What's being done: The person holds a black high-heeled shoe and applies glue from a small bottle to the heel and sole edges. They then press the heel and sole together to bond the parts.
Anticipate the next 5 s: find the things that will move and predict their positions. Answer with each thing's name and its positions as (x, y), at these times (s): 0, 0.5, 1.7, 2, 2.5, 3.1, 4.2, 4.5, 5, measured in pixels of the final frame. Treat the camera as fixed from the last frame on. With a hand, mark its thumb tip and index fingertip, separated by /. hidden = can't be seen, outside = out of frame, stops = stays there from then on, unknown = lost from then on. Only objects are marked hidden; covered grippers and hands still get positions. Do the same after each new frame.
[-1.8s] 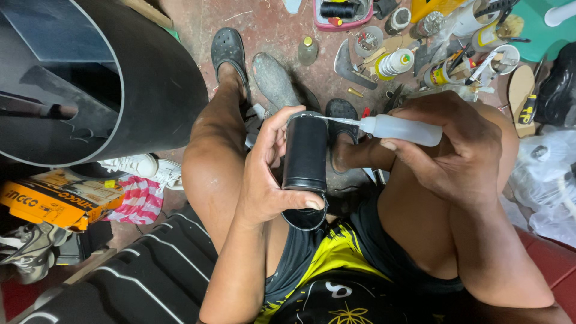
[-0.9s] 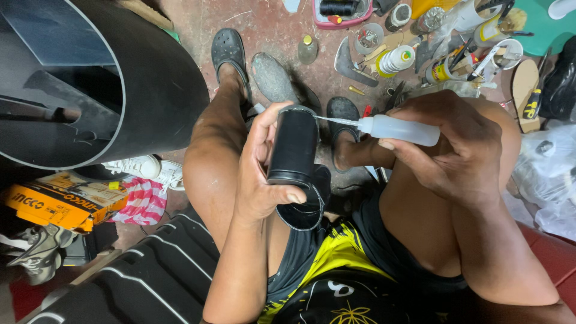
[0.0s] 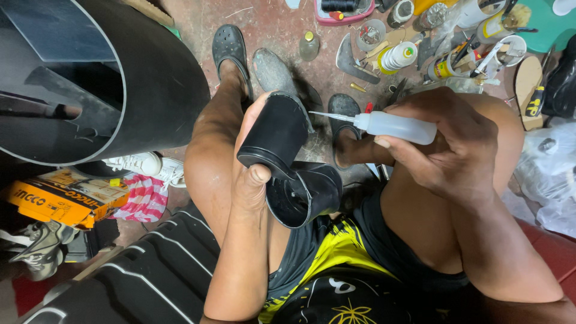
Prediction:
black high-heeled shoe: (288, 162) (284, 167) (317, 157) (319, 156) (307, 152) (286, 134) (286, 126) (286, 152) (293, 167)
small translucent glue bottle: (396, 127) (406, 104) (462, 55) (471, 56) (452, 69) (340, 84) (334, 77) stops
left hand: (257, 178)/(271, 95) (228, 157)/(266, 96) (350, 189)/(307, 106) (351, 182)/(309, 104) (324, 170)/(299, 99) (258, 141)/(259, 91) (267, 136)/(266, 62) (279, 162)/(263, 72) (291, 185)/(281, 110)
right hand: (383, 135)/(399, 108) (395, 119)/(423, 93) (469, 67)/(471, 61) (482, 65)/(483, 59) (449, 77)/(453, 58) (338, 86)/(341, 80) (359, 71)/(362, 62) (414, 87)/(405, 46) (299, 187)/(301, 111)

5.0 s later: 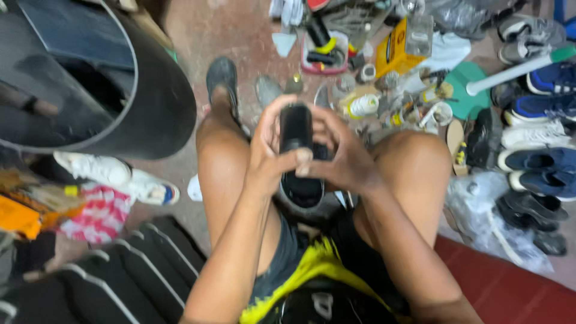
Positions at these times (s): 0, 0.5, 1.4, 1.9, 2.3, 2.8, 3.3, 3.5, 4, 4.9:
black high-heeled shoe: (299, 151) (310, 146) (313, 141) (310, 142) (312, 140) (308, 140) (307, 141) (305, 141) (310, 142) (312, 142)
left hand: (304, 156)/(295, 100) (325, 158)/(303, 98) (328, 144)/(293, 91) (317, 139)/(282, 91) (312, 137)/(278, 88) (308, 137)/(277, 90) (312, 134)/(287, 93) (311, 137)/(285, 94) (294, 138)/(277, 92) (317, 149)/(285, 95)
right hand: (300, 172)/(305, 109) (313, 171)/(319, 104) (313, 161)/(319, 102) (309, 161)/(316, 107) (305, 160)/(326, 101) (304, 161)/(314, 124) (304, 164)/(312, 125) (304, 167)/(318, 120) (321, 149)/(338, 90) (311, 165)/(332, 91)

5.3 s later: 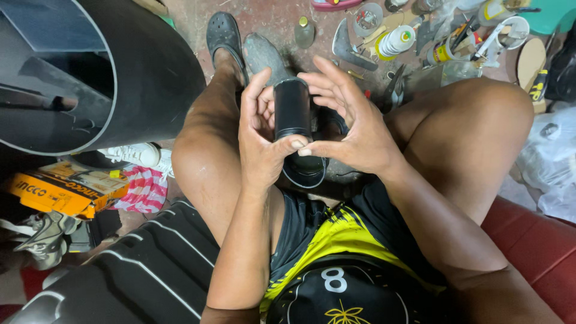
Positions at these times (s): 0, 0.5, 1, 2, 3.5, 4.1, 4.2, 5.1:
black high-heeled shoe: (297, 129) (297, 129) (305, 133) (300, 132) (308, 136) (309, 139) (311, 140) (315, 144)
left hand: (304, 143)/(266, 72) (313, 141)/(262, 68) (335, 148)/(269, 66) (332, 138)/(276, 68) (329, 138)/(286, 74) (316, 144)/(285, 72) (311, 144)/(286, 71) (334, 147)/(288, 73)
right hand: (302, 155)/(320, 58) (305, 156)/(323, 62) (313, 156)/(323, 61) (311, 157)/(318, 59) (311, 160)/(323, 65) (308, 163)/(330, 65) (307, 161)/(326, 64) (315, 163)/(330, 65)

